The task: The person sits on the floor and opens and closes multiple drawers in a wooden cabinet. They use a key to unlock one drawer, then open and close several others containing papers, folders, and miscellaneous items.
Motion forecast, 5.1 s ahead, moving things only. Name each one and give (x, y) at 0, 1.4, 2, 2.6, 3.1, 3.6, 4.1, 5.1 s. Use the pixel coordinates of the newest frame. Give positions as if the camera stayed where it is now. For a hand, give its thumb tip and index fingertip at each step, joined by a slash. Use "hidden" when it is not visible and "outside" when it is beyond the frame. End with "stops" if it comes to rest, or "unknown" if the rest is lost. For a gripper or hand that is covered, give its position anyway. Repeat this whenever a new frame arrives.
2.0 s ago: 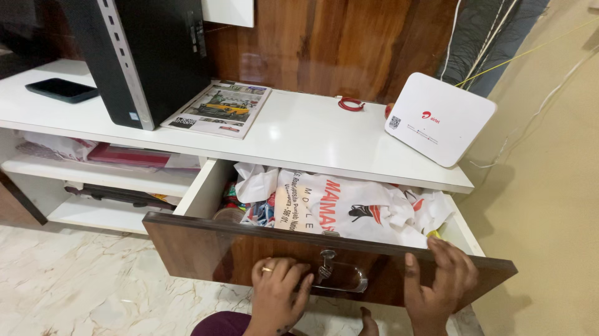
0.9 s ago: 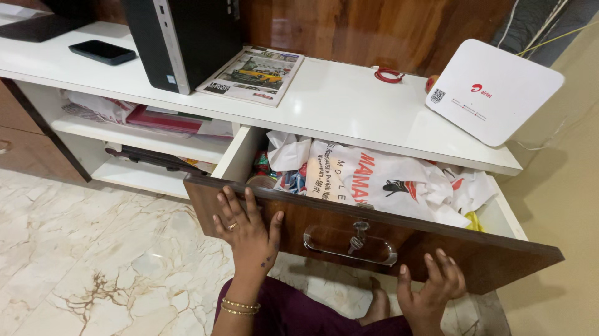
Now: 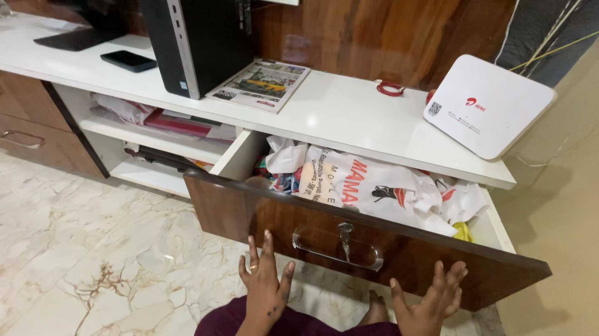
wooden drawer with lock, holding plastic bags: (346, 243) (343, 199) (349, 201) stops
wooden drawer holding green folders: hidden (326, 230) (332, 235) (333, 244) (322, 274) (322, 277) (319, 284) (319, 293)
left hand: (291, 262)/(268, 234) (298, 212)/(283, 188) (277, 258)/(267, 235) (281, 259)/(275, 238) (282, 268)/(268, 242) (283, 263)/(275, 240) (282, 267)/(278, 247) (275, 260)/(274, 242)
right hand: (393, 282)/(443, 262) (383, 230)/(413, 210) (327, 244)/(331, 235) (330, 249)/(329, 248) (321, 292)/(317, 289) (323, 298)/(318, 290) (321, 305)/(316, 301) (381, 264)/(387, 247)

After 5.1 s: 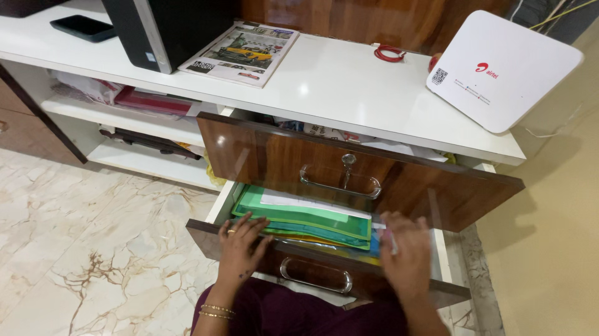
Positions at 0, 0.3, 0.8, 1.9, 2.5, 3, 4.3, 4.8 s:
wooden drawer with lock, holding plastic bags: (344, 174) (346, 175) (345, 175) (340, 188) (340, 188) (338, 188) (338, 192) (339, 186)
wooden drawer holding green folders: (318, 268) (326, 266) (326, 266) (326, 266) (320, 263) (316, 270) (319, 291) (316, 296)
left hand: (271, 237)/(268, 219) (227, 166)/(196, 150) (229, 148)/(204, 141) (239, 193)/(204, 180) (325, 258)/(314, 241) (323, 262)/(312, 250) (325, 273)/(313, 256) (323, 286)/(309, 269)
right hand: (379, 234)/(384, 217) (465, 188)/(489, 166) (453, 187)/(482, 168) (448, 228)/(475, 220) (349, 226)/(355, 207) (337, 209)/(336, 199) (337, 209)/(343, 212) (340, 203)/(344, 206)

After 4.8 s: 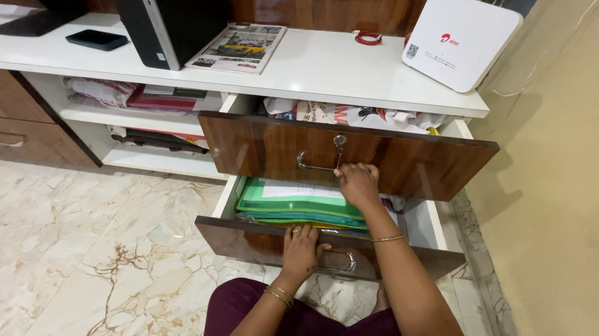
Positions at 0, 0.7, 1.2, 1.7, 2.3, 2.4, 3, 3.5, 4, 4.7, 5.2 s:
wooden drawer with lock, holding plastic bags: (337, 157) (336, 153) (336, 151) (336, 152) (337, 154) (336, 155) (338, 163) (340, 173) (340, 181) (340, 180) (335, 183)
wooden drawer holding green folders: (324, 252) (321, 265) (320, 267) stops
left hand: (330, 245)/(316, 233) (325, 259)/(313, 246) (327, 263)/(313, 248) (324, 269)/(311, 254) (327, 269)/(314, 238) (324, 272)/(317, 228) (328, 199)/(322, 170) (328, 205)/(323, 182) (326, 202)/(321, 194) (326, 210)/(322, 190) (304, 235)/(289, 210)
right hand: (338, 173)/(343, 175) (336, 169)/(340, 172) (337, 167)/(342, 172) (336, 168)/(342, 173) (336, 169)/(341, 174) (335, 171)/(341, 176) (338, 181)/(343, 182) (340, 191)/(344, 193) (339, 201)/(343, 201) (332, 208)/(343, 201) (341, 236)/(342, 229)

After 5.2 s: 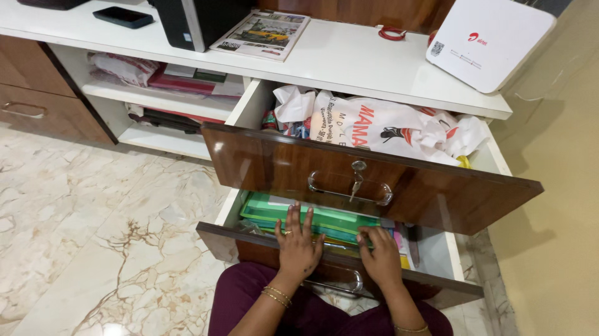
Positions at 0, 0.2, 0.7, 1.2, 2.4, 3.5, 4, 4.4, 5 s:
left hand: (321, 235)/(308, 208) (329, 233)/(314, 204) (332, 240)/(321, 208) (335, 247)/(322, 214) (316, 273)/(299, 233) (186, 314)/(152, 271) (200, 208)/(185, 167) (246, 252)/(231, 215) (270, 257)/(266, 250)
right hand: (359, 239)/(361, 232) (357, 244)/(361, 240) (362, 237)/(368, 242) (349, 253)/(356, 255) (350, 273)/(370, 249) (355, 260)/(371, 232) (357, 273)/(377, 233) (349, 265)/(374, 222) (354, 272)/(377, 229)

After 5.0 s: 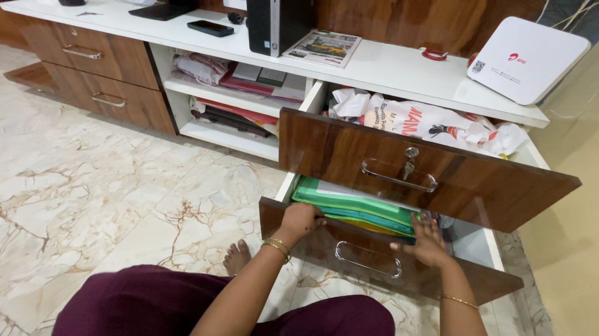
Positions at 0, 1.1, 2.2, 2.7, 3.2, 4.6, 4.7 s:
left hand: (325, 223)/(321, 218) (120, 220)/(116, 185) (204, 60)/(199, 34) (206, 92)/(203, 67) (167, 71)/(165, 44) (94, 38)/(107, 25) (94, 39)/(107, 26)
right hand: (394, 248)/(415, 214) (309, 133)/(328, 123) unknown

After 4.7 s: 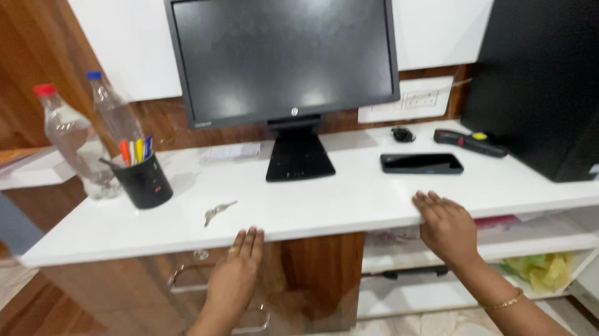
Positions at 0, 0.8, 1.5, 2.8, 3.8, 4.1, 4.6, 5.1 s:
small bunch of silver keys: (218, 211) (218, 211) (218, 211) (205, 227) outside outside (205, 295) (201, 274)
left hand: (242, 261)/(258, 228) (276, 258)/(260, 243) (228, 304)/(211, 291) (245, 299)/(211, 284) outside outside (187, 306)/(187, 293) (203, 298)/(193, 275)
right hand: (429, 215)/(416, 198) (425, 244)/(424, 219) (425, 243)/(427, 229) (197, 257)/(197, 230) outside outside (190, 309)/(209, 310) (184, 280)/(199, 287)

